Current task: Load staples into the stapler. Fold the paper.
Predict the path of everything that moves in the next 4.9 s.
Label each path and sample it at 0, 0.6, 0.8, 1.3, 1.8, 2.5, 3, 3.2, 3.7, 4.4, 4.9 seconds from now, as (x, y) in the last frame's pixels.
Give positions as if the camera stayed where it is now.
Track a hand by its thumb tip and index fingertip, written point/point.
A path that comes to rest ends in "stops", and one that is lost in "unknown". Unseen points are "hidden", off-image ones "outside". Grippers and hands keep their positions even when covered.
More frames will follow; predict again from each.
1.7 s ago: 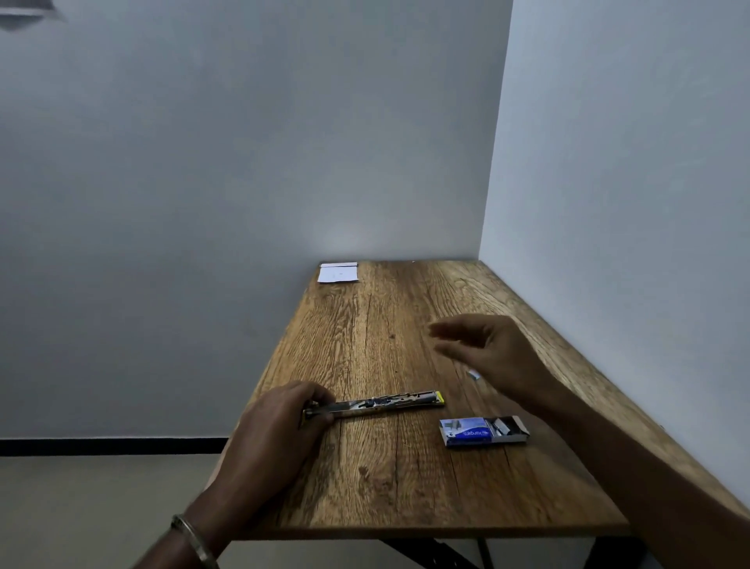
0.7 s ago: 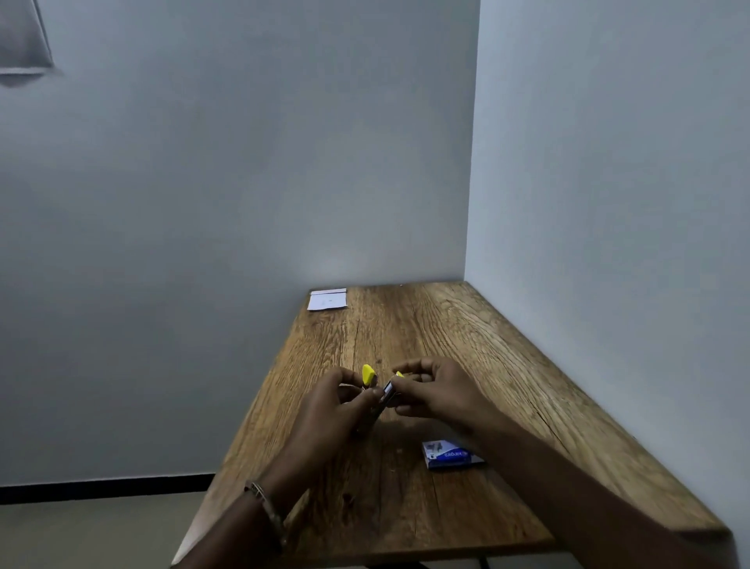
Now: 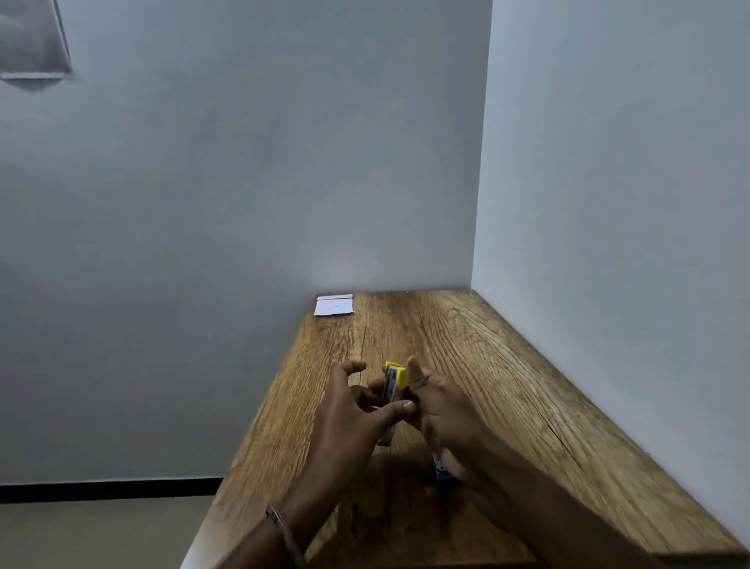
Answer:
yellow and silver stapler: (393, 397) (433, 390) (433, 390) (455, 359) (472, 414) (470, 425) stops
white folded paper: (334, 305) (334, 305) (334, 305) (334, 305) (334, 305) (334, 305) (334, 305) (334, 305) (334, 305) (333, 308) (340, 342)
left hand: (413, 403)/(370, 359) (351, 380)/(368, 399) (349, 383)/(368, 401) (344, 383)/(367, 402) (354, 392)/(373, 408) (361, 397)/(371, 410) (329, 359)/(321, 361) (326, 342)/(316, 326) (336, 316)/(325, 305) (337, 323)/(330, 327) (343, 361)/(333, 371)
right hand: (410, 356)/(379, 377) (453, 339)/(416, 367) (452, 338)/(413, 369) (467, 311)/(430, 334) (459, 426)/(447, 396) (454, 399)/(444, 383) (379, 366)/(372, 337) (367, 348)/(365, 309) (344, 327)/(345, 299) (339, 325)/(344, 328) (354, 367)/(362, 373)

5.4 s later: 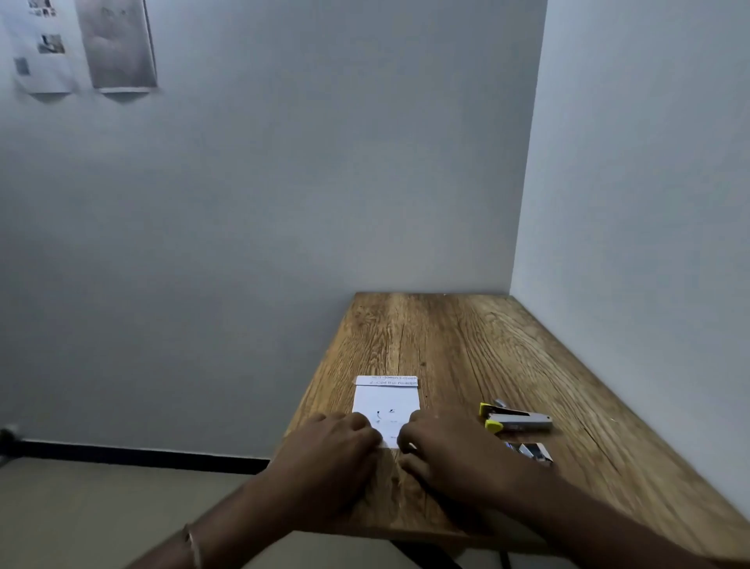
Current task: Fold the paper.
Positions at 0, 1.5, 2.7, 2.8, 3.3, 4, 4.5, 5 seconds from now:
left hand: (381, 444)/(379, 437) (368, 446)/(369, 440) (362, 438)/(354, 421) (360, 438)/(357, 427) (350, 467)/(378, 445) (332, 454)/(362, 435) (353, 447)/(361, 439) (349, 396)/(345, 438)
right hand: (395, 449)/(401, 442) (386, 443)/(383, 437) (398, 442)/(409, 420) (396, 441)/(397, 413) (391, 445)/(378, 432) (411, 455)/(406, 444) (389, 437)/(387, 429) (408, 429)/(425, 439)

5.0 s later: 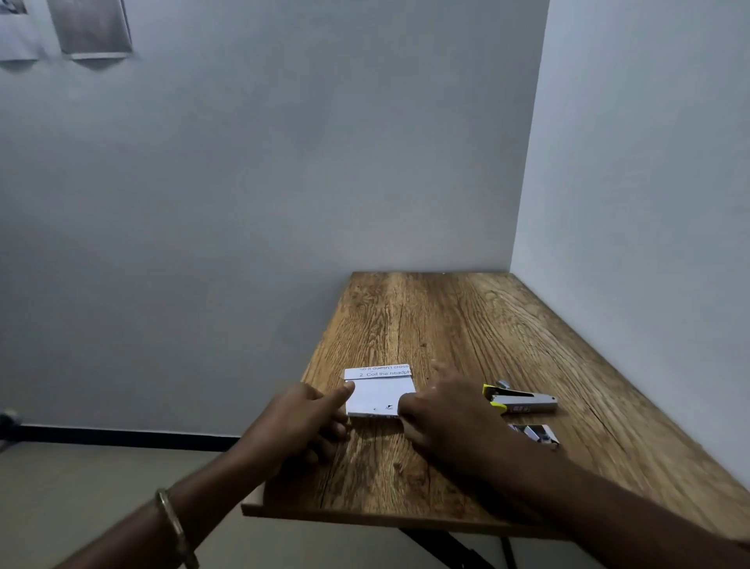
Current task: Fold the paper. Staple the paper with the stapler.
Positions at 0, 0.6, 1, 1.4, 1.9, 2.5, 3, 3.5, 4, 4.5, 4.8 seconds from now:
yellow and silver stapler: (520, 400) (520, 400) (520, 400) (510, 398) (473, 374) (428, 410) (434, 412) (433, 413) (434, 414) (434, 411) (465, 407)
left hand: (349, 380)/(345, 423) (379, 402)/(379, 409) (382, 405)/(381, 415) (384, 405)/(389, 418) (384, 398)/(388, 413) (383, 399)/(386, 414) (386, 401)/(389, 420) (386, 401)/(390, 419) (386, 399)/(388, 416) stops
right hand: (410, 412)/(427, 422) (423, 404)/(431, 411) (478, 388)/(476, 351) (492, 411)/(483, 386) (460, 332)/(441, 366) (402, 370)/(397, 402) (398, 379)/(400, 398) (399, 382)/(400, 402) (401, 378)/(399, 398) (410, 369)/(397, 396) (438, 368)/(430, 400)

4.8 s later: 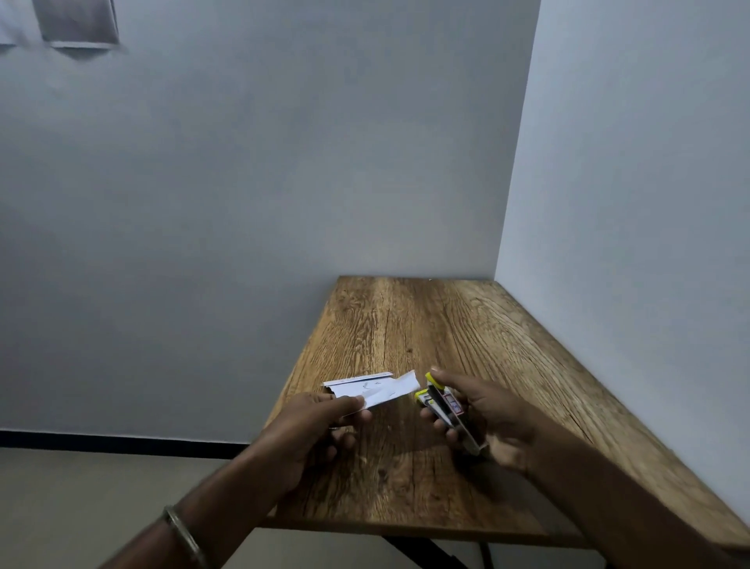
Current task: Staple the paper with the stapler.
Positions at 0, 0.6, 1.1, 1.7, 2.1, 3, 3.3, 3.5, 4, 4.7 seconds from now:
yellow and silver stapler: (451, 413) (472, 381) (471, 404) stops
white folded paper: (369, 389) (371, 391) (371, 392) (365, 398) (359, 393) (349, 319) (350, 305) stops
left hand: (367, 402)/(371, 421) (367, 403)/(370, 424) (368, 407)/(370, 425) (355, 396)/(341, 442) (359, 435)/(359, 406) (346, 341)/(333, 347) (352, 323)/(341, 327) (351, 317)/(342, 323) (351, 318)/(344, 321) (356, 357)/(347, 365)
right hand: (425, 373)/(416, 405) (468, 394)/(455, 371) (462, 413)/(448, 389) (389, 414)/(381, 411) (384, 426)/(373, 416) (349, 349)/(353, 329) (355, 330)/(358, 312) (356, 326)/(359, 309) (356, 327)/(357, 307) (365, 368)/(367, 349)

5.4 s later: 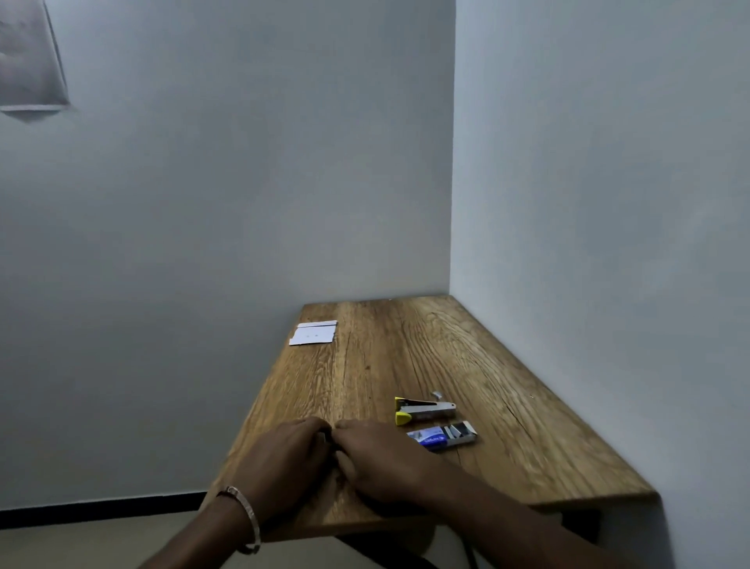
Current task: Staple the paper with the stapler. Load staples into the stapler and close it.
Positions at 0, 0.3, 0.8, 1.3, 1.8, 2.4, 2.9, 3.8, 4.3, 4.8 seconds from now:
small strip of staples: (437, 395) (437, 395) (437, 395) (440, 394) (448, 403) (461, 416) hidden hidden hidden hidden
left hand: (331, 429)/(337, 428) (355, 407)/(358, 393) (405, 408)/(403, 397) (430, 437)/(423, 413) (429, 447)/(427, 421) stops
right hand: (337, 447)/(340, 447) (379, 392)/(371, 375) (460, 387)/(450, 373) (440, 395)/(431, 380) (446, 388)/(443, 379) (460, 420)/(451, 407) (455, 437)/(443, 418) (453, 435)/(446, 423) (454, 434)/(448, 422) (453, 426)/(450, 422)

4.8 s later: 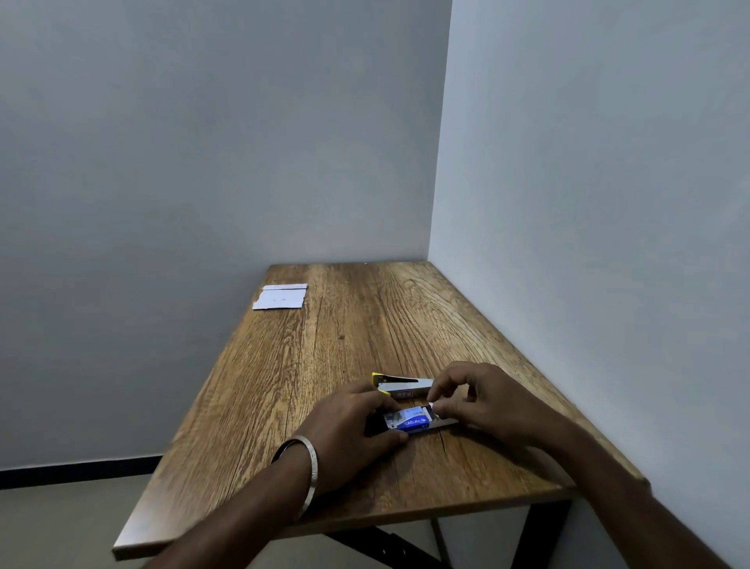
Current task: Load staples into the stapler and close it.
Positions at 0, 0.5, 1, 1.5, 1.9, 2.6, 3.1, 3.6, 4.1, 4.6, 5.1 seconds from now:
yellow and silver stapler: (404, 385) (404, 385) (404, 385) (404, 385) (404, 385) (404, 385) (404, 385) (404, 385) (405, 389) (397, 364) (400, 321)
blue staple box: (417, 419) (419, 418) (418, 418) (419, 417) (420, 417) (408, 419) (405, 419) (404, 380) (402, 380) (397, 356) (399, 318)
left hand: (406, 430)/(404, 403) (407, 429)/(403, 402) (407, 427)/(403, 399) (408, 430)/(404, 400) (406, 430)/(404, 401) (406, 429)/(404, 404) (404, 430)/(405, 402) (402, 384)/(397, 371) (392, 391)/(395, 369) (392, 359)/(392, 344) (393, 320)/(395, 309)
right hand: (433, 405)/(431, 401) (443, 407)/(438, 402) (449, 413)/(435, 405) (447, 417)/(433, 397) (455, 419)/(442, 399) (429, 426)/(415, 382) (415, 433)/(400, 395) (416, 388)/(410, 371) (420, 395)/(413, 370) (410, 366)/(404, 350) (410, 325)/(405, 314)

